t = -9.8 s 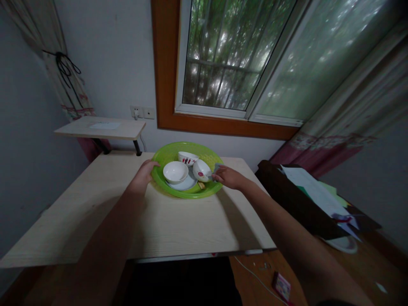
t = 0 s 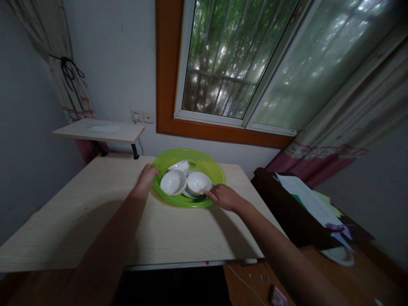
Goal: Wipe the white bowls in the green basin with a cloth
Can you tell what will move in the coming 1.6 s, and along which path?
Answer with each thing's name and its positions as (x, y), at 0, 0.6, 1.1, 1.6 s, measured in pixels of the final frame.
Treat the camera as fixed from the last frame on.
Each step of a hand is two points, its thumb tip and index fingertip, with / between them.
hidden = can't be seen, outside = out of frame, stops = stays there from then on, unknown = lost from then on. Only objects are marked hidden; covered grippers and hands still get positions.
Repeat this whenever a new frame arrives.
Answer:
right hand: (203, 191)/(213, 200) (210, 175)/(209, 176) (208, 172)/(208, 175) (208, 172)/(207, 173)

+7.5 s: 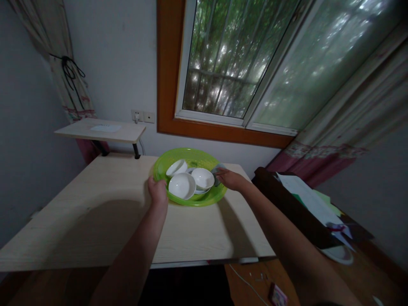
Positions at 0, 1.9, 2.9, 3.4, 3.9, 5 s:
small grey-blue cloth: (217, 174) (221, 173) (218, 167) (223, 175) hidden (214, 165)
left hand: (167, 183)/(162, 173) (165, 178)/(163, 172) (165, 172)/(167, 167) (166, 170)/(167, 166) (166, 173)/(168, 168) (164, 173)/(167, 166)

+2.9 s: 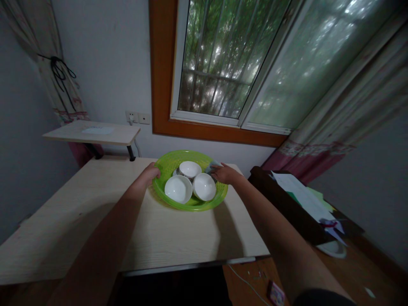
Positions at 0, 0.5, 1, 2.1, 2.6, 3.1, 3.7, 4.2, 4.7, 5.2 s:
small grey-blue cloth: (214, 167) (219, 176) hidden (210, 165) (209, 166) (207, 165) (209, 166) (210, 166) (210, 166) (221, 183)

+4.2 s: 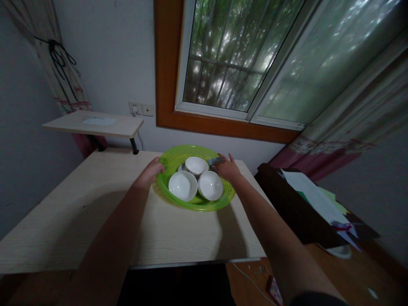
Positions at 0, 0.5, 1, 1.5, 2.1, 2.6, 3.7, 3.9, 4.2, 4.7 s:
small grey-blue cloth: (215, 162) (216, 161) (227, 180) (227, 178) (215, 158) (215, 157) (212, 164) (214, 162) (213, 157) (213, 156)
right hand: (214, 167)/(212, 166) (218, 169)/(215, 168) (222, 180)/(227, 186) (224, 182)/(227, 186) (214, 160)/(216, 156) (215, 158)/(217, 155) (215, 168)/(215, 171) (215, 170)/(214, 171) (214, 169)/(212, 169) (215, 168)/(212, 168)

